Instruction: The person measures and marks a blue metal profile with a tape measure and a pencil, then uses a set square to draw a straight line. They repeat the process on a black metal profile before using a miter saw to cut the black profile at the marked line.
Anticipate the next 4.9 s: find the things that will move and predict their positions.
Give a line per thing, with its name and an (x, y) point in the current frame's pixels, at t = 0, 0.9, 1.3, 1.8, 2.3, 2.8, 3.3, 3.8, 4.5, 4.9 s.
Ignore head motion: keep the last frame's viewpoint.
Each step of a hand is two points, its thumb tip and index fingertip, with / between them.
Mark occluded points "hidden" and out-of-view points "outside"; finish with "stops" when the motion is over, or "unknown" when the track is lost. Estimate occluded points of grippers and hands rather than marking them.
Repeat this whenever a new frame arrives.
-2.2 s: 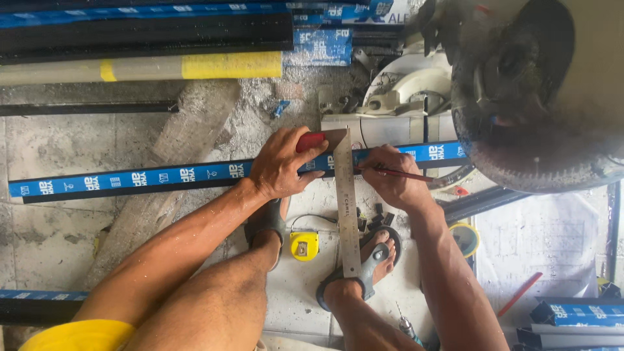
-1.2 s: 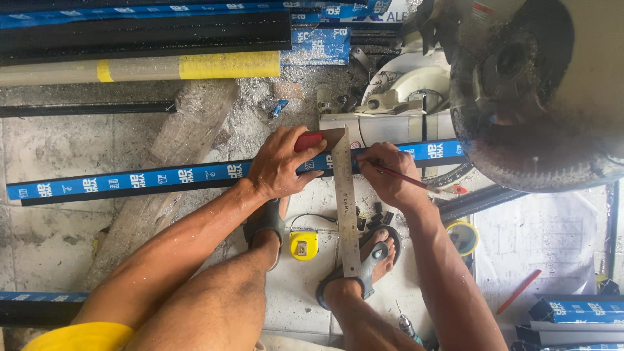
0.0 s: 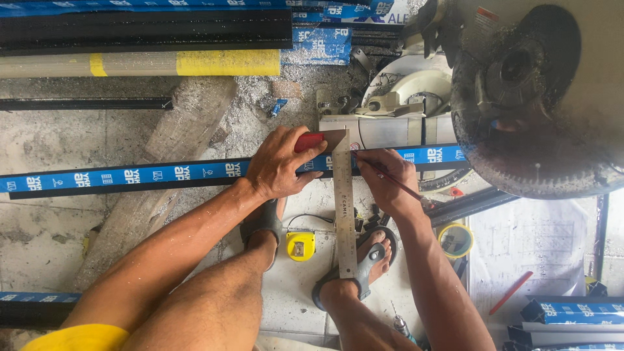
black metal profile with blue film: (315, 166) (312, 164) (313, 158) (312, 156) (311, 156) (313, 147) stops
steel set square with red handle: (342, 185) (405, 180) (400, 244) (336, 235) (341, 209) (356, 205) stops
red pencil: (395, 181) (416, 248) (423, 299) (370, 269) (370, 249) (310, 249) (315, 280) (316, 275) (366, 237) (573, 264)
yellow tape measure: (300, 246) (300, 246) (300, 246) (300, 246) (300, 246) (295, 246) (289, 258) (292, 261) (298, 245) (182, 211)
left hand: (317, 169)/(326, 144) (297, 183)/(305, 140) (284, 176)/(295, 137) (289, 179)/(294, 131) (287, 178)/(293, 151) (299, 170)/(309, 125) (327, 233)/(327, 217) (316, 242)/(317, 224) (326, 243)/(333, 220) (233, 200)/(225, 215)
right hand: (361, 165)/(358, 156) (404, 216)/(410, 214) (407, 276)/(409, 274) (356, 261)/(361, 255) (361, 245)/(365, 232) (305, 265)/(301, 251) (303, 267)/(289, 245) (300, 272)/(296, 250) (327, 247)/(350, 237) (521, 220)/(518, 216)

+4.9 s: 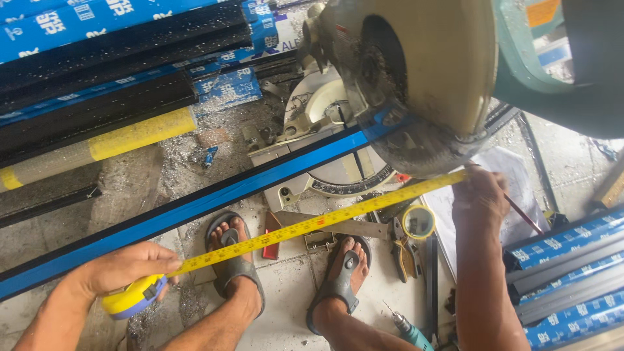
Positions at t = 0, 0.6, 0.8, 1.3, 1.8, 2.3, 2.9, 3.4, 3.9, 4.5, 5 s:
red pencil: (517, 209) (514, 166) (495, 141) (486, 114) (423, 143) (329, 188) (325, 157) (322, 160) stops
yellow tape measure: (134, 295) (151, 281) (183, 269) (196, 250) (196, 238) (180, 245) stops
left hand: (185, 264)/(183, 282) (194, 245)/(196, 265) (213, 234)/(217, 255) (227, 211)/(225, 228) (212, 198)/(216, 180) (197, 205)/(203, 188) stops
right hand: (462, 184)/(460, 181) (470, 135)/(486, 145) (473, 118)/(480, 129) (467, 103)/(477, 104) (407, 140)/(403, 143) (306, 188)/(299, 185) (287, 175)/(287, 177) (285, 177)/(285, 177) stops

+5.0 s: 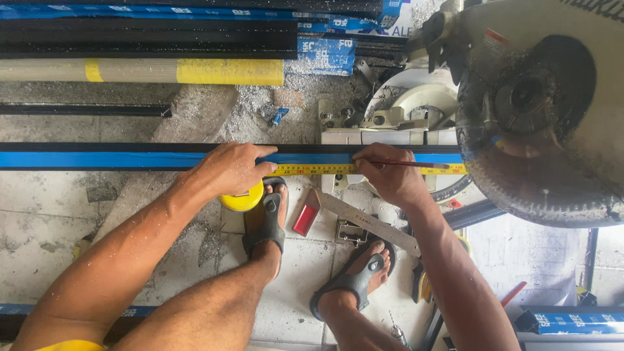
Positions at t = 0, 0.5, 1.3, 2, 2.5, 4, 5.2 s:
red pencil: (400, 164) (405, 220) (411, 218) (402, 217) (401, 215) (386, 176) (382, 172)
yellow tape measure: (241, 193) (241, 193) (265, 196) (257, 194) stops
left hand: (270, 162)/(275, 148) (271, 160)/(275, 145) (291, 164)/(281, 171) (289, 160)/(275, 157) (291, 159)/(276, 157) (292, 157)/(276, 159) (292, 158)/(272, 154)
right hand: (360, 165)/(355, 162) (385, 178)/(384, 168) (403, 169)/(398, 171) (390, 170)/(386, 173) (389, 171)/(386, 174) (346, 170)/(337, 166) (346, 167)/(338, 163)

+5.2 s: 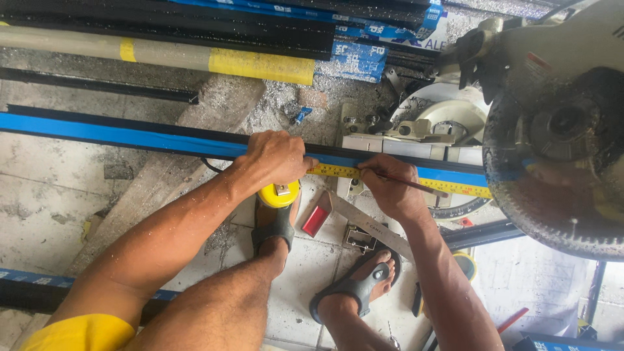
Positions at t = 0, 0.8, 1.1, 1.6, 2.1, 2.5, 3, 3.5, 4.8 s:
steel set square with red handle: (364, 220) (364, 220) (364, 220) (364, 220) (362, 220) (351, 222) (371, 216) (360, 199) (355, 196)
red pencil: (403, 181) (404, 183) (404, 184) (427, 254) (364, 270) (366, 273) (405, 284) (384, 255) (384, 246)
yellow tape measure: (279, 190) (279, 189) (279, 192) (278, 190) (283, 237) (250, 231) (225, 228) (251, 224) (251, 224)
left hand: (314, 158)/(294, 152) (315, 157)/(296, 150) (315, 158)/(296, 153) (314, 161)/(295, 164) (332, 231)/(302, 228) (296, 223)/(273, 217) (256, 207)/(239, 212) (313, 188)/(316, 166) (327, 173)/(347, 145)
right hand: (366, 173)/(358, 167) (367, 173)/(359, 169) (367, 173)/(359, 169) (403, 198)/(393, 190) (376, 243)/(378, 225) (367, 247)/(371, 231) (379, 252)/(385, 239) (365, 221)/(368, 213) (349, 216)/(350, 209)

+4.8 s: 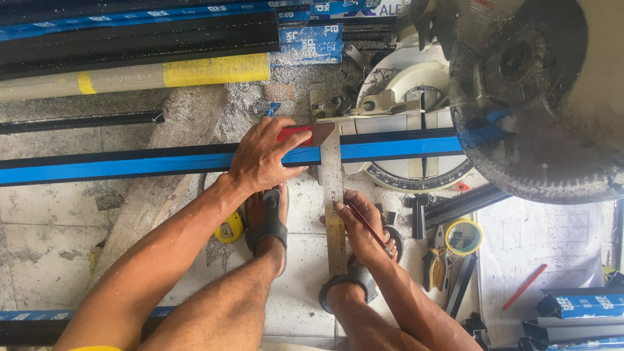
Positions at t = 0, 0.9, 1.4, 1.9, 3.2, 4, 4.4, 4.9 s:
red pencil: (369, 228) (371, 231) (392, 192) (388, 174) (394, 173) (394, 174) (387, 175) (388, 173)
right hand: (328, 204)/(329, 196) (340, 199)/(339, 194) (359, 168)/(359, 161) (356, 160)/(353, 152) (357, 162)/(353, 160) (355, 168)/(353, 166) (356, 161)/(353, 157) (355, 162)/(353, 157)

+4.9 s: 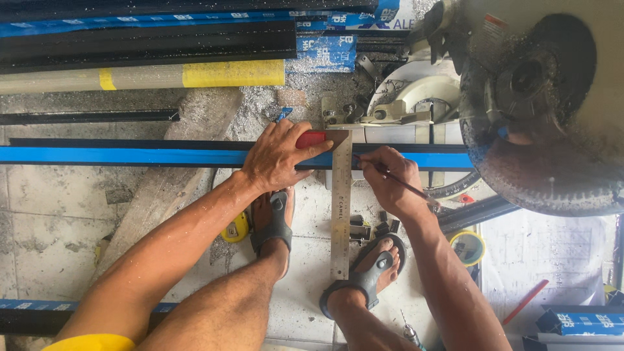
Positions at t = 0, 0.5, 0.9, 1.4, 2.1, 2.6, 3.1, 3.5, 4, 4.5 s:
steel set square with red handle: (341, 187) (340, 187) (334, 185) (324, 186) stops
red pencil: (396, 180) (396, 187) (373, 242) (362, 242) (379, 209) (379, 183) stops
left hand: (311, 167)/(333, 142) (309, 168)/(332, 141) (309, 170)/(327, 141) (300, 170)/(313, 142) stops
right hand: (364, 168)/(363, 163) (366, 174)/(363, 175) (348, 210)/(346, 197) (336, 215)/(333, 201) (350, 177)/(344, 173) (347, 164)/(340, 156) (346, 165)/(340, 159) (345, 165)/(339, 160) (345, 166)/(339, 160) (344, 170)/(339, 165)

